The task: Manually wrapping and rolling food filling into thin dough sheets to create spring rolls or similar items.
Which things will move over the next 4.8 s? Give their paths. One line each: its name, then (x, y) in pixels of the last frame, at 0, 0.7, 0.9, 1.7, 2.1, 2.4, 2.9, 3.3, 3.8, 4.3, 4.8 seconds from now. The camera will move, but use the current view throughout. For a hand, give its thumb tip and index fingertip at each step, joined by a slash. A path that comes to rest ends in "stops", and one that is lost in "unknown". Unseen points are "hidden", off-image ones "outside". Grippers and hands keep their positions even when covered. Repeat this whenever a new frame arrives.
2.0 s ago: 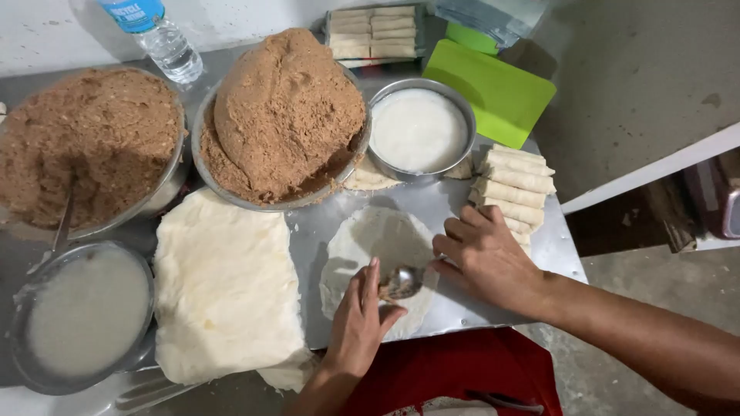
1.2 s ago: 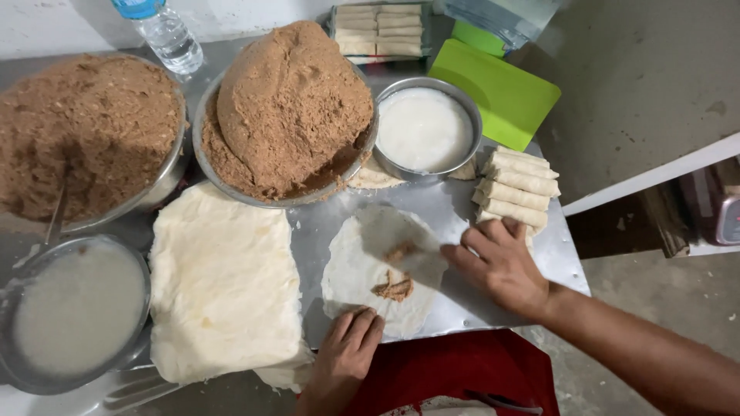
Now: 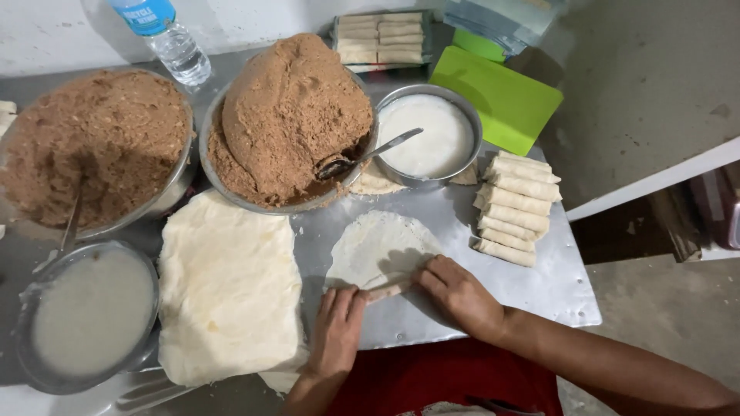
spring roll wrapper with filling: (384, 268) (402, 291) (403, 297) (397, 282) (396, 277) (396, 275) (395, 269) (390, 257) (385, 238) (471, 246) (509, 250)
left hand: (366, 305)/(363, 292) (383, 332)/(379, 321) (364, 346)/(366, 328) (392, 314)/(389, 294) (391, 320)/(395, 297) (395, 311)/(390, 289) (388, 289)/(385, 269) (384, 302)/(386, 262) (379, 252)/(373, 223) (358, 298)/(347, 278) (292, 322)/(268, 301)
right hand: (411, 287)/(418, 279) (461, 312)/(439, 288) (473, 319)/(459, 294) (422, 300)/(419, 292) (424, 306)/(414, 292) (422, 301)/(412, 280) (411, 276)/(406, 265) (403, 310)/(399, 259) (386, 256)/(377, 214) (475, 260)/(481, 267) (406, 285)/(407, 261)

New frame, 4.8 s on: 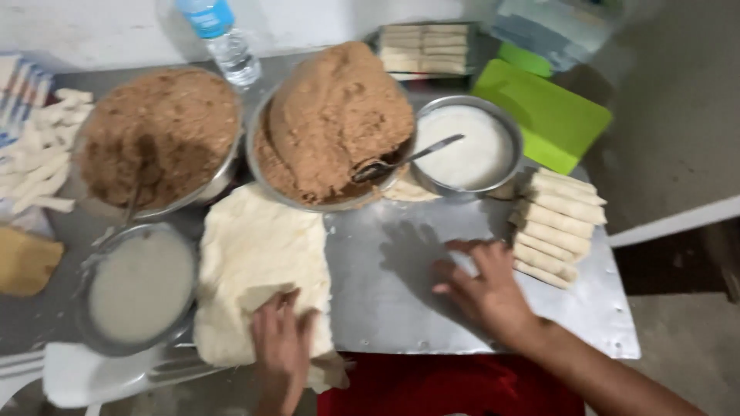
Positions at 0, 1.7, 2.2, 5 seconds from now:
stack of round wrappers: hidden (261, 410) (274, 394) hidden
left hand: (319, 315)/(298, 292) outside (264, 396)/(212, 392) unknown
right hand: (434, 290)/(438, 266) (298, 404)/(278, 381) (286, 396)/(280, 386) (313, 367)/(275, 317)

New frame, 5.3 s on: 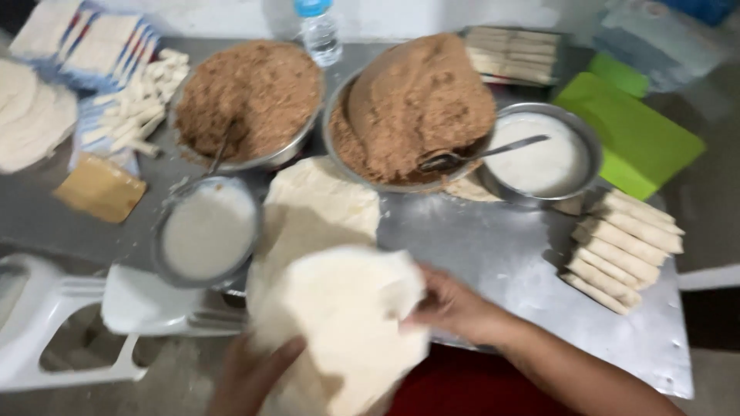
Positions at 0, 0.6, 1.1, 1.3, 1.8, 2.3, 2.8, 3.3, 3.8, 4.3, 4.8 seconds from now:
stack of round wrappers: (341, 329) (402, 285) (345, 304) (309, 283) stops
thin bunch of round wrappers: hidden hidden (483, 289) (549, 266) (444, 260) (444, 262) (443, 264) (426, 254) (434, 266) (448, 277) (444, 272)
left hand: (295, 403)/(294, 349) (383, 292)/(375, 262) (302, 274)/(297, 267) (268, 270)/(252, 259) (421, 282)/(408, 287) (413, 281)/(413, 261) (401, 280)/(394, 257) (401, 293)/(372, 255) (424, 314)/(372, 253) (420, 320)/(380, 272) (416, 298)/(381, 251)
right hand: (398, 326)/(383, 275) (459, 280)/(456, 276) (536, 261)/(527, 257) (603, 251)/(588, 258) (419, 290)/(421, 287) (436, 298)/(435, 297) (437, 302)/(430, 285) (443, 299)/(444, 295) (417, 296)/(423, 288) (452, 318)/(455, 294) (427, 305)/(428, 286)

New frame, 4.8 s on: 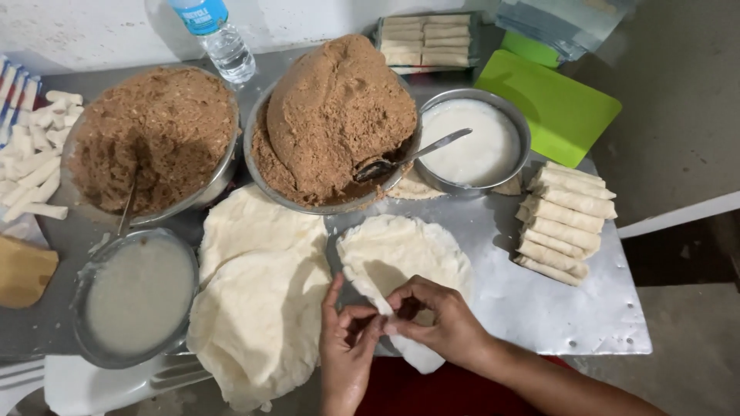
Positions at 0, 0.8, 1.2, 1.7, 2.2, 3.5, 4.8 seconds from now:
thin round spring roll wrapper: hidden hidden hidden hidden hidden (407, 264) (404, 307)
thin bunch of round wrappers: (405, 283) (410, 302) (397, 318) (403, 326) (281, 309) (273, 312) (273, 312)
left hand: (380, 319)/(335, 275) (377, 309)/(377, 308) (367, 302)/(340, 277) (348, 305)/(344, 301) (260, 285)/(218, 263) (369, 310)/(364, 312) (363, 293)/(368, 290)
right hand: (390, 327)/(389, 305) (388, 308)/(388, 277) (387, 304)/(377, 290) (408, 283)/(403, 272) (524, 233)/(513, 240) (410, 285)/(406, 279) (414, 271)/(420, 277)

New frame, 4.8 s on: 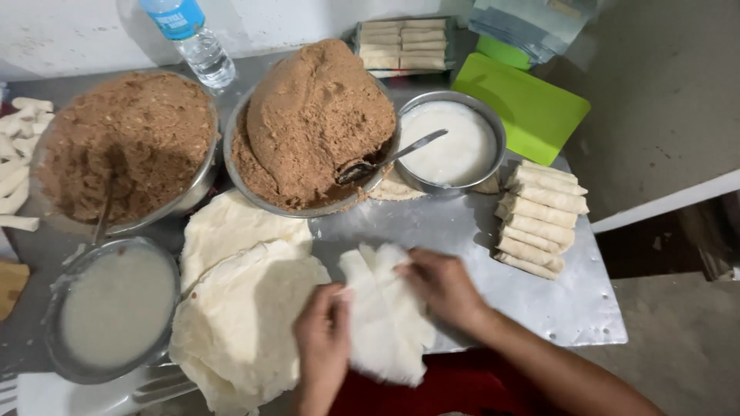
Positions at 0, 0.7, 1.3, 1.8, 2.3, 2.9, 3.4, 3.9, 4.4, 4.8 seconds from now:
metal spoon: (391, 158) (391, 158) (391, 158) (391, 158) (391, 158) (391, 158) (385, 163) (400, 232) (417, 250) (425, 261)
thin round spring roll wrapper: (387, 310) (434, 259) (405, 313) (394, 278) stops
left hand: (346, 297)/(351, 294) (212, 318)/(192, 300) (366, 287)/(359, 278) (444, 286)/(416, 234) (411, 352)/(390, 314) (416, 359)/(391, 318) (348, 317)/(325, 292) (388, 334)/(387, 320) (379, 325)/(389, 324) (380, 326)/(389, 323)
right hand: (397, 273)/(403, 279) (456, 263)/(447, 259) (472, 294)/(472, 295) (438, 187)/(439, 158) (388, 293)/(365, 241) (386, 320)/(365, 259) (401, 157)/(399, 153) (423, 224)/(420, 219) (441, 249)/(440, 243) (477, 271)/(452, 262)

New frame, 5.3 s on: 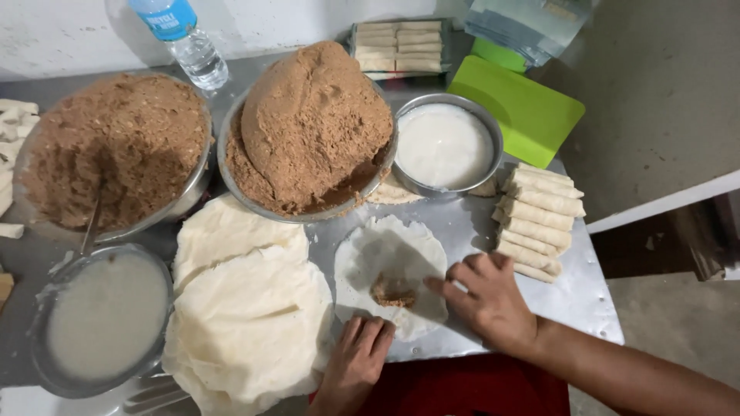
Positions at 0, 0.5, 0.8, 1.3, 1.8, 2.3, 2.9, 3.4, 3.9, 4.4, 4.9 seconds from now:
metal spoon: (416, 287) (362, 183) (376, 179) stops
thin round spring roll wrapper: (391, 277) (389, 252) (383, 244) (390, 260) (390, 264) (410, 294) (423, 291) (406, 284) (406, 276) (405, 271) (402, 255)
left hand: (379, 331)/(388, 326) (356, 249)/(359, 239) (374, 258)/(370, 252) (392, 301)/(391, 291) (363, 297)/(371, 284) (381, 331)/(384, 316) (416, 329)/(411, 311) (404, 322)/(400, 304) (397, 305)/(403, 286) (398, 286)/(393, 274) (390, 291)/(395, 253)
right hand: (450, 289)/(427, 277) (380, 188)/(370, 185) (389, 254)/(389, 247) (401, 292)/(400, 284) (434, 290)/(417, 272) (458, 308)/(445, 294) (465, 322)/(453, 305) (424, 314)/(415, 297) (422, 293)/(416, 283) (417, 282)/(419, 272) (408, 296)/(405, 251)

